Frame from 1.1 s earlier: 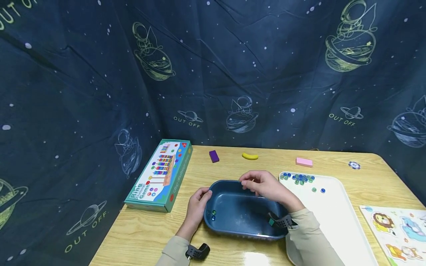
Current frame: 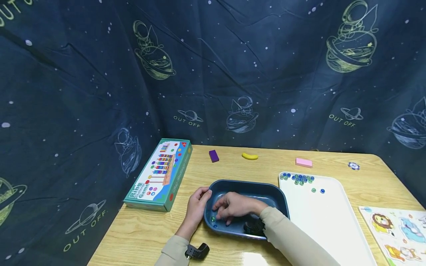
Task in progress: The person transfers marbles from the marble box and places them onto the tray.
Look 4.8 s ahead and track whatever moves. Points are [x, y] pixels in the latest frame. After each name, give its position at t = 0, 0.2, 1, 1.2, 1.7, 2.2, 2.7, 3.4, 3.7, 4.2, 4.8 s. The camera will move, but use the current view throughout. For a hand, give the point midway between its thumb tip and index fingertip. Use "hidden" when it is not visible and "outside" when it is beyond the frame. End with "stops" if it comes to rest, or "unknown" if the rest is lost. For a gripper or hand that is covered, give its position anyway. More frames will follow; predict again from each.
blue glass marble: [215, 225] [215, 226] [216, 226] [217, 216] [236, 193] [272, 183] [299, 182] [312, 192] [311, 192] hidden hidden
right hand: [209, 213] [210, 222] [215, 224] [213, 214] [231, 192] [263, 184] [290, 184] [303, 192] [304, 190] [288, 174] [215, 200]

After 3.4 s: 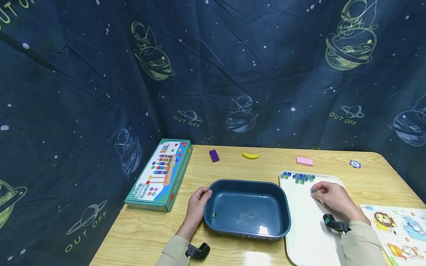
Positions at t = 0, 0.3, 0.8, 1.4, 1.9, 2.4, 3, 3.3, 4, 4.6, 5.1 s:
green glass marble: [214, 215] [214, 215] [214, 215] [214, 215] [214, 215] [212, 226] [214, 226] [220, 204] [287, 172] [315, 186] [317, 185]
right hand: [304, 191] [304, 189] [288, 173] [215, 199] [209, 210] [209, 225] [211, 222] [220, 201] [280, 171] [308, 185] [311, 182]

